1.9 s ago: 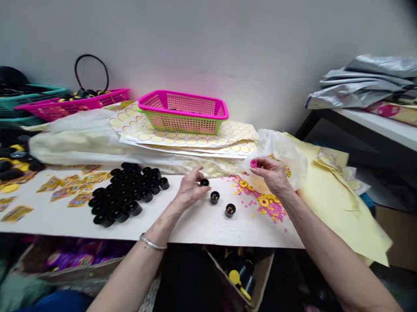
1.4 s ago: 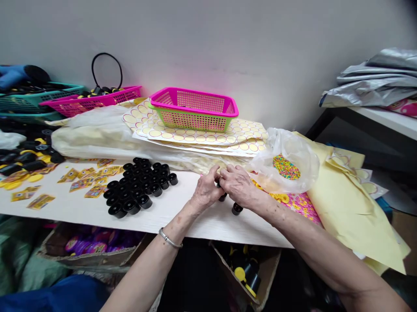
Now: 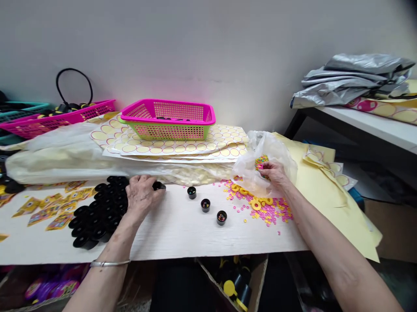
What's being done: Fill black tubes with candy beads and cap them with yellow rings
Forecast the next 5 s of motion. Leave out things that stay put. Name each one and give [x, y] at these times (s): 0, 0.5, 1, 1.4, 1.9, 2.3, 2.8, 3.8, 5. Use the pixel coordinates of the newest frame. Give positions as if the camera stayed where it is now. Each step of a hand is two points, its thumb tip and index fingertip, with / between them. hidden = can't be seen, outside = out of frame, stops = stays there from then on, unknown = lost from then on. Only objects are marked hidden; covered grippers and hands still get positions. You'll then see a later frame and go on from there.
small pink scoop: [265, 166] [244, 171] [256, 168] [263, 166] [260, 173] [260, 171] [252, 171] [254, 168] [261, 165]
short black tube: [158, 185] [228, 181] [230, 183] [207, 189] [183, 208] stops
short black tube: hidden hidden hidden hidden hidden hidden [217, 185] [217, 195] [195, 212]
left hand: [164, 188]/[161, 185] [232, 188]/[235, 183] [235, 190]/[238, 184] [213, 194]/[210, 186] [181, 205]/[177, 199] [146, 201]/[141, 203] [220, 191]/[218, 182] [223, 203]/[219, 192] [141, 209]/[142, 209]
right hand: [259, 170]/[260, 168] [245, 175]/[243, 173] [239, 179]/[234, 184] [259, 168]/[258, 169] [263, 177]/[260, 177] [260, 175]/[258, 175] [249, 178]/[248, 172] [253, 173]/[251, 170] [259, 169]/[260, 166]

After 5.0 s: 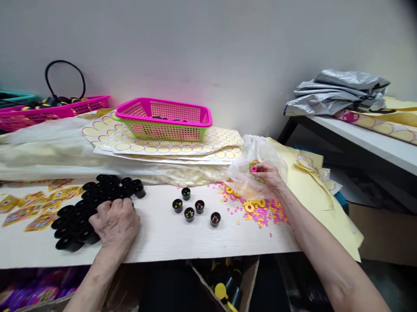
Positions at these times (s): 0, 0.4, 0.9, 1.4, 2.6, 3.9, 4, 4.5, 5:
small pink scoop: [255, 169] [212, 196] [241, 179] [259, 168] [213, 214] hidden hidden [259, 175] [257, 175]
short black tube: hidden [191, 208] [199, 211] [198, 227] stops
short black tube: hidden hidden hidden hidden hidden [184, 241] [189, 237] [169, 226] [171, 223]
left hand: [132, 211]/[132, 211] [194, 212]/[197, 201] [205, 215]/[206, 194] [196, 232]/[200, 211] [120, 230]/[111, 229] [191, 243]/[185, 215] [194, 243]/[185, 214] [167, 219]/[160, 209] [145, 191]/[138, 192]
right hand: [253, 173]/[254, 170] [214, 200]/[211, 199] [208, 210]/[205, 212] [255, 172]/[253, 170] [214, 221]/[214, 214] [191, 240]/[184, 239] [195, 235]/[186, 237] [258, 177]/[257, 177] [255, 179]/[253, 179]

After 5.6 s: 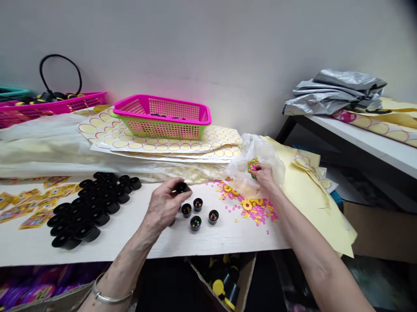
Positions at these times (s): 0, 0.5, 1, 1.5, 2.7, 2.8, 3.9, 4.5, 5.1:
small pink scoop: [254, 170] [226, 192] [222, 195] [215, 206] [261, 180] [259, 180] [258, 175] stops
short black tube: [180, 188] [217, 200] [213, 202] [162, 190] [154, 196] stops
left hand: [191, 192]/[187, 183] [222, 206]/[225, 188] [218, 209]/[222, 191] [171, 194]/[169, 184] [175, 285]/[164, 264] [174, 285]/[159, 266] outside [173, 251]/[170, 246] [196, 221]/[197, 219]
right hand: [251, 171]/[250, 171] [226, 197]/[223, 195] [220, 199]/[216, 198] [214, 213]/[210, 209] [259, 181]/[260, 178] [259, 181]/[259, 178] [258, 234]/[257, 237] [279, 228]/[276, 226] [271, 220]/[270, 219]

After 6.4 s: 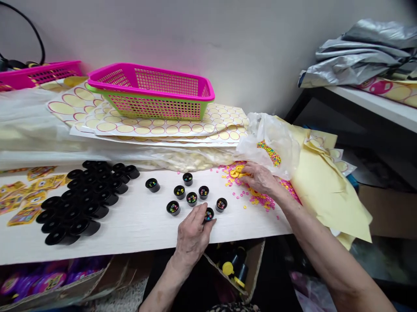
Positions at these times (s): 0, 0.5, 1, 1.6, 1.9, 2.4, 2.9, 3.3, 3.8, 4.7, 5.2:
short black tube: [208, 214] [212, 217] [214, 217] [212, 220] [212, 219] [215, 218] [216, 219] [212, 224] [218, 227] [218, 221] [219, 221]
yellow ring cap: hidden hidden hidden hidden hidden hidden [227, 217] [217, 221] [220, 222] [243, 221] [242, 222]
left hand: [212, 218]/[210, 204] [219, 222]/[216, 212] [221, 223]/[217, 212] [214, 226]/[219, 215] [215, 225]/[219, 212] [223, 224]/[218, 212] [222, 227]/[221, 216] [216, 230]/[219, 223] [220, 215]/[222, 218] [227, 229]/[223, 219] [227, 229]/[224, 220]
right hand: [243, 176]/[242, 177] [255, 178]/[250, 175] [246, 184]/[246, 189] [220, 220]/[215, 220] [224, 219]/[218, 222] [262, 186]/[266, 187] [230, 222]/[229, 216] [219, 227]/[222, 225] [218, 227]/[214, 219] [250, 216]/[248, 217] [247, 210]/[246, 214]

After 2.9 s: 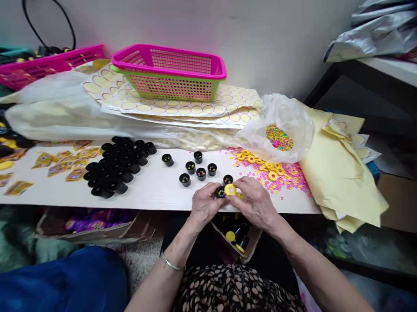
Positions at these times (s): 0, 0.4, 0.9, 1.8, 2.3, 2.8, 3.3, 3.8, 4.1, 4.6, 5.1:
short black tube: [220, 192] [216, 196] [221, 198] [223, 194] [223, 194] [224, 195] [229, 197] [226, 199] [229, 198] [228, 198] [230, 201]
yellow ring cap: [230, 189] [221, 192] [223, 193] [244, 196] [244, 197] [244, 197] [244, 197] [244, 197] [244, 197] [238, 196] [231, 196]
left hand: [226, 198]/[225, 190] [219, 200]/[223, 195] [224, 186]/[225, 190] [229, 200]/[227, 192] [229, 200]/[227, 193] [229, 201]/[227, 194] [233, 204]/[234, 196] [229, 203]/[232, 201] [234, 204]/[233, 197] [232, 204]/[232, 197] [228, 204]/[232, 198]
right hand: [232, 193]/[232, 189] [222, 197]/[225, 196] [221, 197]/[218, 191] [252, 192]/[250, 193] [250, 188]/[249, 192] [253, 185]/[251, 190] [237, 195]/[233, 198] [232, 199]/[228, 201] [244, 193]/[241, 193] [235, 201]/[236, 194] [230, 201]/[229, 196]

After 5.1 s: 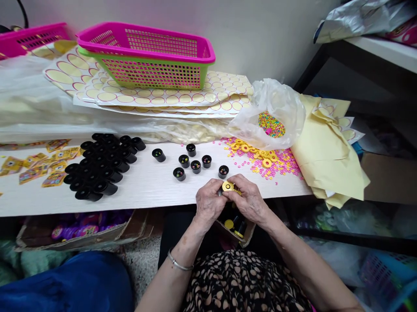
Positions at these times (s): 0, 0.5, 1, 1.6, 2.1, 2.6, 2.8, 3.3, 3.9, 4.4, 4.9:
short black tube: [227, 191] [229, 190] [229, 191] [230, 191] [252, 218] [254, 222] [254, 228] hidden hidden hidden hidden
yellow ring cap: [228, 186] [230, 186] [228, 189] [230, 188] [249, 213] [252, 218] [252, 224] hidden hidden hidden hidden
left hand: [225, 194]/[229, 188] [228, 180]/[231, 183] [230, 178]/[230, 185] [240, 196]/[234, 186] [251, 219]/[256, 210] [255, 227]/[257, 220] [249, 229]/[257, 223] [232, 176]/[221, 162] [234, 179]/[229, 170] stops
right hand: [228, 191]/[225, 186] [226, 190]/[226, 183] [230, 177]/[228, 184] [235, 180]/[230, 188] [253, 224]/[244, 200] [252, 225]/[244, 208] [247, 233]/[238, 217] [243, 213]/[244, 213] [257, 162]/[252, 165] [256, 158]/[254, 162] [252, 159]/[248, 159]

